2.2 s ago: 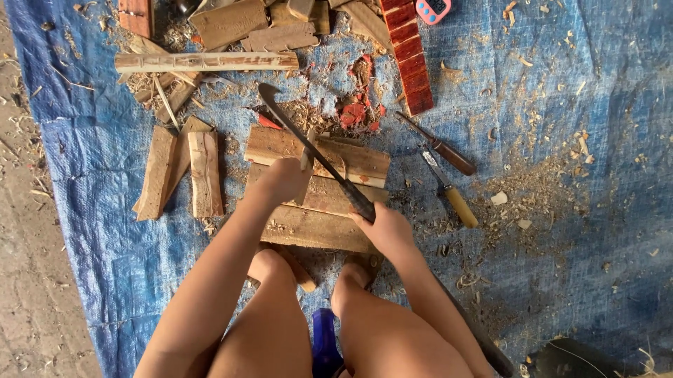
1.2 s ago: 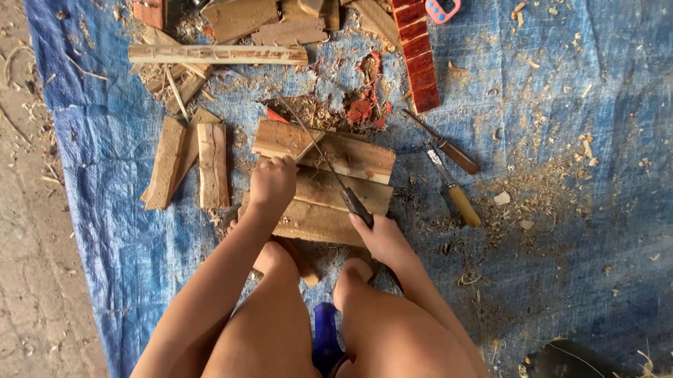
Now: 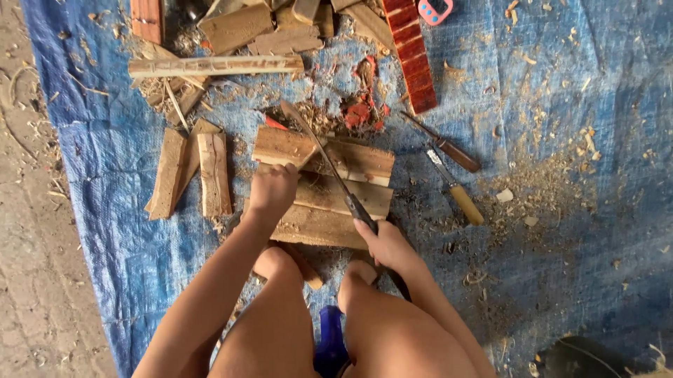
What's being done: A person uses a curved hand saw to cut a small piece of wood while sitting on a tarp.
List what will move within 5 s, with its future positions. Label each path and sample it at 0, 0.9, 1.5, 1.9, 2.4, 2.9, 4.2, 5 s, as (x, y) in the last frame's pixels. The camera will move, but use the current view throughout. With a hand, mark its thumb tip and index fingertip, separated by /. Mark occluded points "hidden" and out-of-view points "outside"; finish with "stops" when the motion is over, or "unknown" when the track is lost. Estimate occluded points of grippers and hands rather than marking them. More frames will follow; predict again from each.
long-handled curved billhook blade: (352, 201) (365, 192) (354, 201) (351, 202) (352, 199) (365, 197) (357, 196) (353, 204)
right hand: (357, 220)/(370, 252) (367, 214)/(367, 236) (359, 222)/(367, 245) (357, 223)/(367, 256) (357, 221)/(367, 248) (379, 217)/(388, 237) (368, 216)/(386, 225) (360, 221)/(365, 245)

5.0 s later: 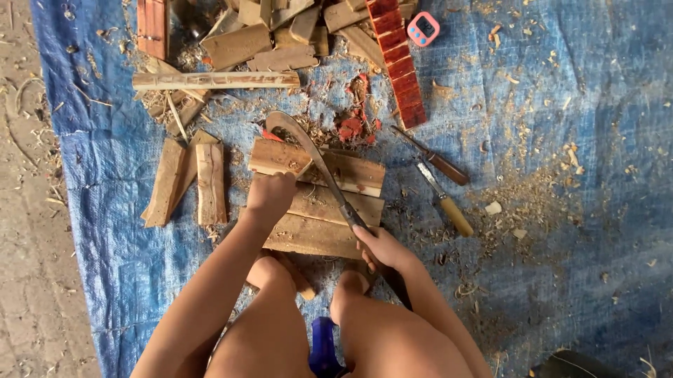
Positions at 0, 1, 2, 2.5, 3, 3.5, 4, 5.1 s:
long-handled curved billhook blade: (348, 211) (355, 210) (341, 202) (354, 193) (344, 207) (350, 199) (354, 200) (345, 201)
left hand: (284, 187)/(283, 189) (287, 184)/(284, 176) (285, 181)/(280, 174) (283, 179)/(280, 174) (287, 181)/(279, 179) (286, 184)/(280, 181) (297, 195)/(280, 172) (288, 178)/(287, 172)
right hand: (354, 227)/(359, 251) (362, 228)/(362, 246) (347, 221)/(353, 244) (356, 216)/(361, 225) (350, 226)/(357, 249) (353, 222)/(359, 244) (355, 222)/(359, 250) (346, 220)/(356, 250)

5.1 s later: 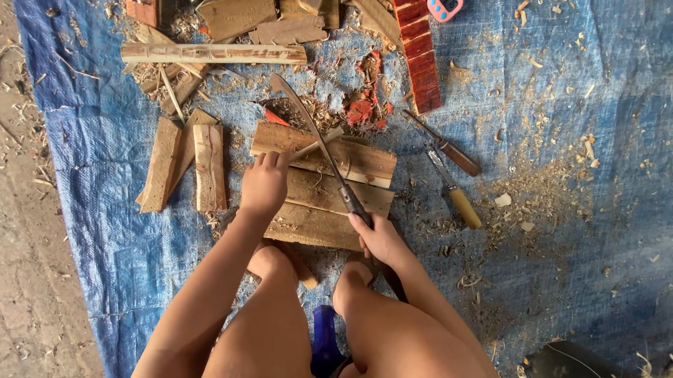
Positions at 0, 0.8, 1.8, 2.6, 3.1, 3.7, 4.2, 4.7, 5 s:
long-handled curved billhook blade: (348, 195) (363, 188) (351, 198) (352, 198) (350, 199) (350, 193) (349, 187) stops
left hand: (286, 166)/(285, 160) (285, 166)/(281, 164) (285, 172)/(282, 172) stops
right hand: (349, 216)/(358, 248) (362, 212)/(371, 221) (357, 221)/(367, 248) (358, 218)/(364, 242) (355, 216)/(359, 241) (356, 212)/(368, 234) (353, 216)/(375, 220) (353, 215)/(377, 214) (350, 215)/(366, 223)

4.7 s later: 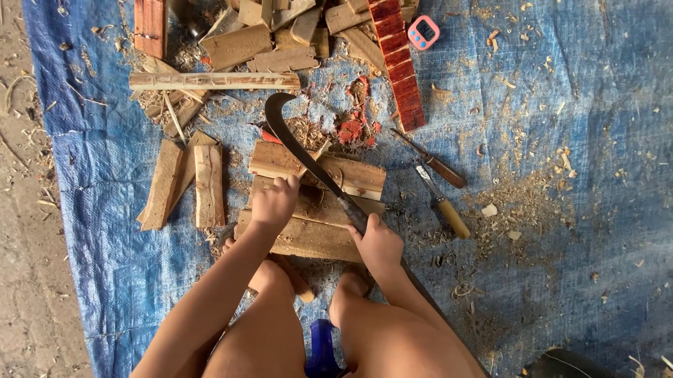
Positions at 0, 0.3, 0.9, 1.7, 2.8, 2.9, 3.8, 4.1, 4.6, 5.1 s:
long-handled curved billhook blade: (347, 203) (344, 201) (350, 201) (347, 202) (346, 206) (346, 202) (353, 204) (365, 199) (345, 206) (362, 203)
left hand: (284, 189)/(287, 190) (284, 188)/(286, 189) (287, 187)/(287, 188) (285, 187)/(289, 187) (290, 183)/(290, 182) (291, 182)/(289, 181) (296, 181)/(288, 181) (292, 181)/(288, 181) (289, 183)/(288, 184) (287, 184)/(287, 185)
right hand: (351, 228)/(374, 226) (348, 226)/(364, 235) (356, 219)/(361, 248) (355, 226)/(377, 229) (355, 218)/(353, 247) (349, 218)/(354, 251) (357, 224)/(364, 256) (368, 223)/(370, 226) (353, 221)/(357, 247) (363, 220)/(367, 239)

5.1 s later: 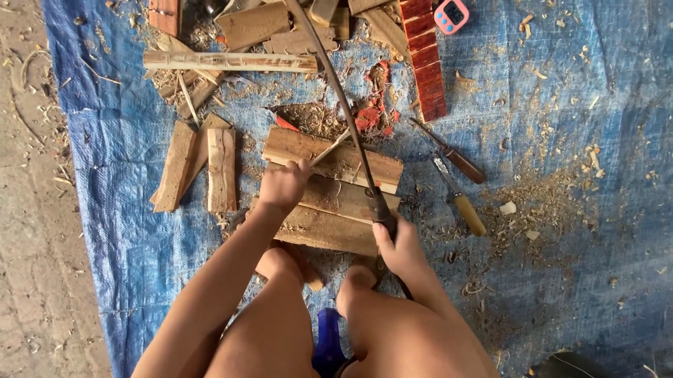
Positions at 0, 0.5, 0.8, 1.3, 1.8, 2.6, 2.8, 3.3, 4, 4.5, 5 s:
long-handled curved billhook blade: (376, 198) (360, 208) (367, 194) (361, 203) (373, 195) (364, 211) (370, 210) (364, 207) (373, 199) (357, 205) (363, 203)
left hand: (299, 173)/(299, 174) (303, 172)/(299, 173) (302, 172)/(299, 173) (298, 174)/(300, 173) (296, 173)/(297, 173) (310, 172)/(293, 167) (307, 178)/(289, 156) (298, 173)/(293, 166) stops
right hand: (377, 217)/(379, 237) (368, 220)/(363, 250) (370, 212)/(370, 243) (367, 220)/(371, 248) (372, 217)/(374, 243) (370, 229)/(371, 252) (376, 229)/(374, 251) (368, 226)/(369, 249) (374, 216)/(373, 246) (363, 224)/(371, 248) (366, 227)/(389, 231)

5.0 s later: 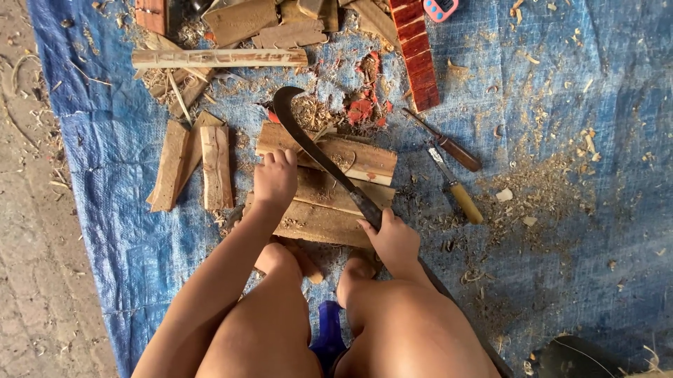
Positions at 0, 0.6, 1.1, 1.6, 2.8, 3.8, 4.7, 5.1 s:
long-handled curved billhook blade: (359, 198) (371, 190) (350, 201) (347, 202) (367, 208) (348, 206) (351, 221) (354, 208)
left hand: (290, 165)/(286, 161) (290, 165)/(285, 163) (289, 165)/(285, 164) (285, 165)/(283, 165) (264, 166)/(264, 165) (277, 168)/(279, 166) (282, 165)/(278, 167) (282, 165)/(277, 168)
right hand: (363, 222)/(386, 226) (371, 217)/(371, 229) (359, 216)/(364, 244) (355, 214)/(355, 243) (388, 220)/(372, 253) (351, 228)/(361, 258) (356, 226)/(359, 267) (359, 231)/(364, 254)

